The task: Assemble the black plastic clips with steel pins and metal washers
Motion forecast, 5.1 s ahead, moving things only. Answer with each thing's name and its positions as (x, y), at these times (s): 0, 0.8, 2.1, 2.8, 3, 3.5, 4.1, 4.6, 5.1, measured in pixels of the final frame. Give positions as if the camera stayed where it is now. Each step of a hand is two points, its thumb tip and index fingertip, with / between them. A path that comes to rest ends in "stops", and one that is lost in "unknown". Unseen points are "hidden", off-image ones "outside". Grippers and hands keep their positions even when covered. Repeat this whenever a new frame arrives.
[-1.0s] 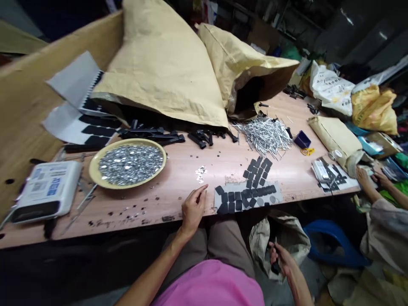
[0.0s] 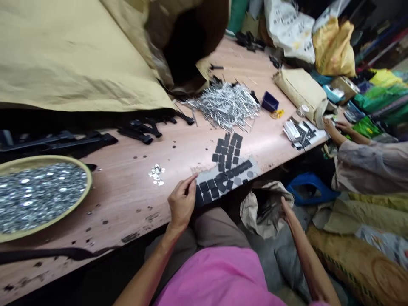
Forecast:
bunch of black plastic clips: (138, 130) (138, 130) (153, 144) (149, 140) (140, 142) (157, 138) (161, 142) (175, 140) (181, 141)
left hand: (194, 182)/(198, 177) (172, 138)/(172, 128) (136, 124)/(158, 129) (137, 125)/(147, 128) (138, 127)/(140, 130) (160, 127)/(164, 129) (171, 131)/(172, 138) (184, 135)/(185, 138) (187, 138)/(180, 132)
right hand: (282, 196)/(280, 196) (193, 114)/(191, 116) (173, 117)/(180, 123) (157, 131)/(159, 133) (158, 132)/(155, 134) (171, 135)/(167, 136) (210, 98)/(211, 94) (211, 111)/(211, 113) (188, 96)/(194, 95)

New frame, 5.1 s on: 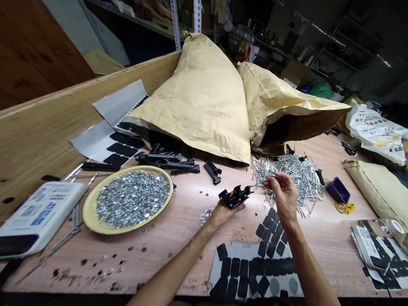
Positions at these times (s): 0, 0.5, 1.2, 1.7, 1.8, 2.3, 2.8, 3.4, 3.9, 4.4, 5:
bunch of black plastic clips: (235, 197) (236, 199) (235, 197) (241, 199) (240, 199) (237, 195) (229, 191) (229, 190) (234, 193) (234, 193) (236, 196)
left hand: (246, 206)/(243, 195) (246, 206)/(243, 194) (243, 199)/(242, 189) (239, 203)/(244, 190) (240, 202)/(244, 190) (247, 205)/(245, 199) (243, 197)/(241, 196) (241, 196)/(238, 199) (241, 198)/(238, 192) (242, 199)/(239, 192) (245, 205)/(242, 201)
right hand: (271, 177)/(274, 175) (267, 181)/(264, 179) (269, 178)/(266, 179) (257, 189)/(255, 190) (255, 187)/(252, 183) (251, 177)/(249, 179) (250, 176)/(250, 180) (252, 184)/(251, 188) (258, 180)/(265, 174) (253, 184)/(256, 181) (257, 193)/(255, 196)

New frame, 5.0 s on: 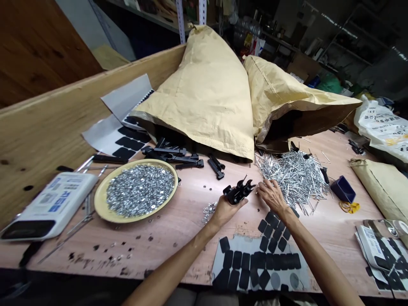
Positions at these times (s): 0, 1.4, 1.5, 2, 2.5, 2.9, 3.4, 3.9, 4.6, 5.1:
bunch of black plastic clips: (238, 192) (237, 194) (243, 202) (237, 199) (248, 207) (249, 212) (244, 204) (250, 215) (263, 216) (264, 211)
left hand: (247, 200)/(244, 197) (250, 209)/(247, 206) (252, 210)/(249, 207) (245, 212)/(244, 210) (248, 218)/(249, 209) (250, 216)/(250, 209) (253, 217)/(251, 212) (248, 212)/(252, 199) (275, 234)/(267, 227) (267, 217)/(265, 220)
right hand: (260, 190)/(257, 192) (271, 195)/(272, 202) (270, 194)/(272, 200) (275, 201)/(271, 204) (277, 206)/(290, 186) (257, 211)/(255, 201) unknown

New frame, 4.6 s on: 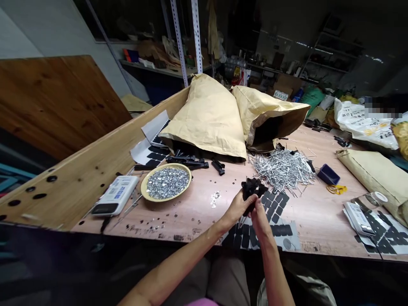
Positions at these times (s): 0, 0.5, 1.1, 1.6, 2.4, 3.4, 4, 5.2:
bunch of black plastic clips: (253, 190) (253, 187) (249, 181) (233, 183) stops
black plastic clip with steel pin: hidden hidden (228, 181) (220, 186) (185, 258) (201, 245) (203, 248) (208, 237)
left hand: (257, 193)/(255, 195) (252, 184)/(253, 191) (237, 179)/(236, 180) (223, 176)/(229, 179) (202, 228)/(200, 234) (218, 218)/(225, 210) (222, 222)/(228, 214) (223, 224)/(230, 221)
right hand: (256, 198)/(246, 194) (253, 187)/(249, 182) (241, 184)/(243, 181) (232, 201)/(227, 201) (222, 194)/(219, 196) (224, 208)/(230, 206) (228, 217)/(226, 213) (227, 218)/(223, 221)

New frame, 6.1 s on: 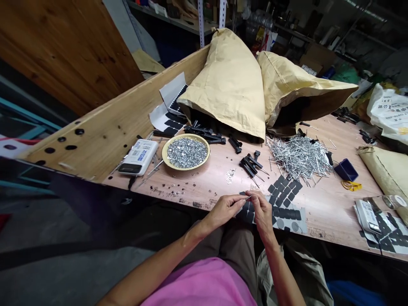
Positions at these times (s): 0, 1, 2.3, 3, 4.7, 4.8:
black plastic clip with steel pin: (231, 210) (233, 213) (232, 212) (260, 231) (263, 250) (247, 250)
left hand: (249, 200)/(252, 198) (249, 206)/(254, 205) (247, 204)/(253, 205) (265, 208)/(264, 213) (257, 178)/(256, 179) (256, 178)/(255, 179)
right hand: (253, 195)/(244, 194) (254, 203)/(249, 200) (257, 195)/(250, 201) (261, 218)/(254, 217) (257, 232)/(252, 241) (255, 232)/(252, 241)

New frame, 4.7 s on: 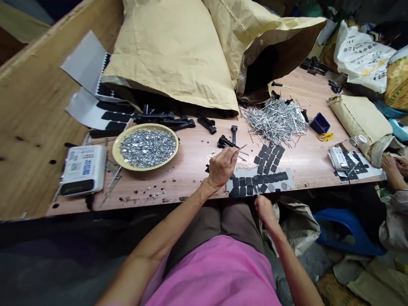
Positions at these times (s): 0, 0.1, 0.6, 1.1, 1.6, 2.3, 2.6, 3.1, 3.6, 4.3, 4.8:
black plastic clip with steel pin: (261, 212) (248, 217) (249, 215) hidden hidden hidden hidden hidden hidden hidden hidden
black plastic clip with steel pin: (222, 161) (222, 162) (221, 166) (211, 180) (194, 187) (197, 188) (203, 187) (206, 187) (207, 191) (208, 188) (212, 187)
left hand: (239, 152)/(239, 153) (238, 153)/(238, 153) (236, 157)/(237, 158) (222, 170)/(224, 169) (206, 169)/(208, 171) (208, 167)/(211, 165) (215, 168)/(218, 165) (221, 169)/(223, 165) (225, 176)/(229, 171) (224, 174)/(229, 166) (227, 173)/(232, 166)
right hand: (253, 200)/(250, 208) (251, 201)/(250, 209) (247, 204)/(244, 210) (295, 213)/(296, 212) (219, 157)/(217, 159) (218, 154)/(216, 156) (219, 161)/(219, 161) (225, 168)/(220, 169) (227, 170)/(225, 170) (231, 166)/(235, 164) (233, 166)/(241, 164)

